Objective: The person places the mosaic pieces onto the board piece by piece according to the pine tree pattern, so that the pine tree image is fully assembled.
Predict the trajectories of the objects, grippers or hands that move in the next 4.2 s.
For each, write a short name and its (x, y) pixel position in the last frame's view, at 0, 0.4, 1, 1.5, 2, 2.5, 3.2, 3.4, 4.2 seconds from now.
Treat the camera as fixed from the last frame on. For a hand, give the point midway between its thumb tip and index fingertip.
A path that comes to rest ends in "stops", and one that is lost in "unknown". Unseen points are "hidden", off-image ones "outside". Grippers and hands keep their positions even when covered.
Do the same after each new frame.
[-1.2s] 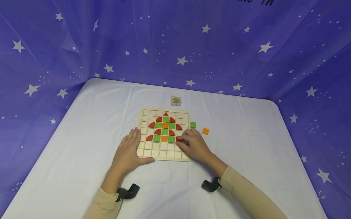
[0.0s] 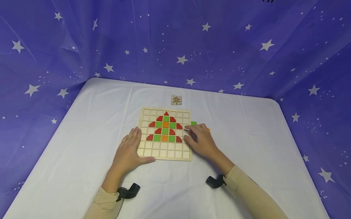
green square tile: (194, 123) (194, 123) (194, 123) (194, 123) (194, 123) (194, 124) (195, 126) (195, 127) (176, 136)
right hand: (184, 133) (204, 130) (203, 133) (203, 133) (196, 124) (192, 125) (193, 126) (193, 127) (174, 137)

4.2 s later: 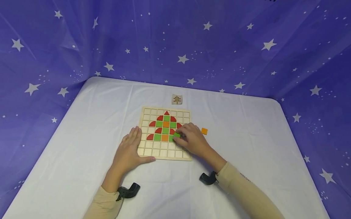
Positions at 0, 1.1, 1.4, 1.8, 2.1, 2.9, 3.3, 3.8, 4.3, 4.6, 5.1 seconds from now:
green square tile: (177, 136) (164, 145) stops
orange square tile: (204, 131) (204, 131) (204, 131) (204, 131) (204, 131) (204, 131) (203, 132) (195, 136) (164, 155) stops
right hand: (174, 137) (160, 149) (160, 148) (160, 148) (165, 144) (205, 132) (202, 133) (193, 138) (163, 156) stops

